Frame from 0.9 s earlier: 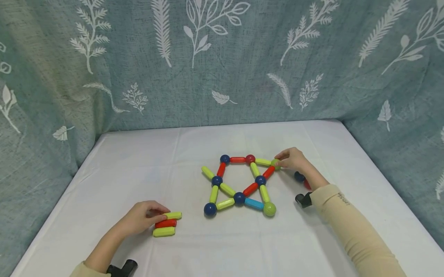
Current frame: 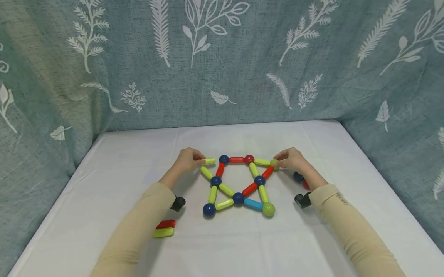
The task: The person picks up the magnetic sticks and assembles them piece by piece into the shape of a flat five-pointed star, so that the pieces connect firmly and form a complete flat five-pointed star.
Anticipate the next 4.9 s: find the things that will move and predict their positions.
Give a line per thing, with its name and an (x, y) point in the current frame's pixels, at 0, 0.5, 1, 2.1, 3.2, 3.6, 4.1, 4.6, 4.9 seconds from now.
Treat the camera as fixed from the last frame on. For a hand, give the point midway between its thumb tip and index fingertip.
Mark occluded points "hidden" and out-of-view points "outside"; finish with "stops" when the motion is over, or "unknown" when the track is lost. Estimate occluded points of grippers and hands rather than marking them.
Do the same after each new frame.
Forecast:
lime green magnetic stick: (207, 162) (211, 162) (211, 162) (212, 159) (244, 155) stops
left hand: (197, 159) (200, 161) (194, 166) (198, 199) (193, 167) stops

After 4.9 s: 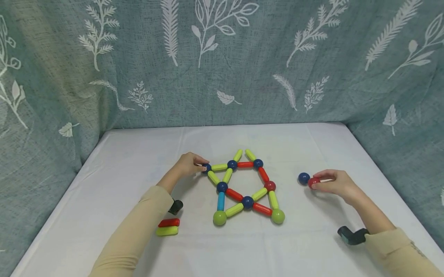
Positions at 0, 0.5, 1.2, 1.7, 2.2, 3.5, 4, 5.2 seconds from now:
lime green magnetic stick: (250, 155) (250, 155) (250, 155) (250, 155) (250, 155) (250, 155) (232, 154) (214, 164)
red magnetic ball: (314, 183) (261, 152) (243, 142) (243, 148) (243, 147) (243, 147) (221, 149) (201, 166)
left hand: (199, 165) (199, 165) (200, 165) (200, 165) (199, 165) (198, 166) (191, 181) (182, 204)
right hand: (299, 179) (251, 150) (234, 142) (235, 147) (243, 153) (265, 210) (269, 190) (268, 164)

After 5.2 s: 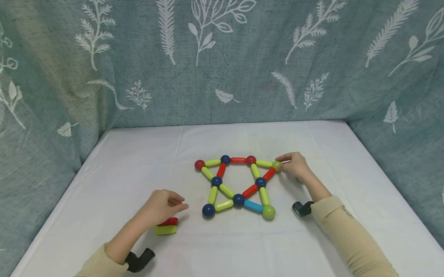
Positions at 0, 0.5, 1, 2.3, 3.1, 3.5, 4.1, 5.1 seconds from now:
red magnetic stick: (169, 222) (169, 222) (168, 221) (230, 147) (232, 152) stops
left hand: (181, 203) (160, 215) (159, 218) (219, 150) (219, 152) (203, 153) (197, 161) (195, 163)

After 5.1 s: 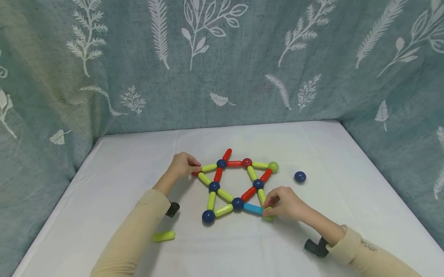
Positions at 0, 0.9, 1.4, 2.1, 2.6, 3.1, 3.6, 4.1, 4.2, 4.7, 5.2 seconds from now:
lime green magnetic stick: (209, 168) (201, 189) (209, 200) (208, 200) (208, 200) (208, 200) (208, 200) (208, 200) (208, 200) (208, 200) (203, 196)
red magnetic ball: (196, 172) (193, 203) (206, 218) (206, 217) (206, 217) (206, 217) (206, 217) (206, 217) (206, 217) (206, 217) (196, 212)
red magnetic stick: (227, 155) (205, 166) (202, 177) (201, 178) (201, 178) (201, 178) (201, 178) (201, 178) (201, 178) (201, 178) (201, 173)
lime green magnetic stick: (163, 236) (163, 236) (163, 236) (163, 236) (167, 228) (198, 166) (207, 166) (207, 167) (207, 167) (207, 167) (210, 163)
left hand: (192, 167) (189, 198) (201, 212) (164, 224) (161, 224) (190, 166) (198, 165) (202, 174) (204, 182) (206, 211) (194, 207)
right hand: (253, 209) (262, 179) (261, 165) stops

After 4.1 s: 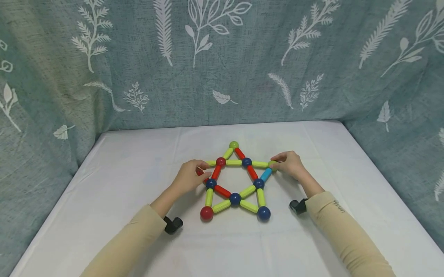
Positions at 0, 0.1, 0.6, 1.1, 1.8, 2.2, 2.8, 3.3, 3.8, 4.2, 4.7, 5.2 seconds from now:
lime green magnetic stick: (209, 197) (209, 197) (209, 197) (204, 193) (207, 175) (210, 172) stops
red magnetic ball: (207, 214) (207, 214) (207, 213) (197, 208) (194, 180) (197, 175) stops
red magnetic stick: (201, 172) (201, 172) (201, 172) (203, 169) (223, 159) (228, 157) stops
lime green magnetic stick: (210, 163) (210, 163) (210, 163) (211, 160) (236, 157) (242, 156) stops
dark blue magnetic ball: hidden hidden hidden hidden (300, 177) (300, 177) (300, 177) (299, 174) (260, 145) (237, 143) (233, 149) (234, 148)
left hand: (203, 171) (205, 179) (207, 207) (194, 203) (191, 178) (193, 172) stops

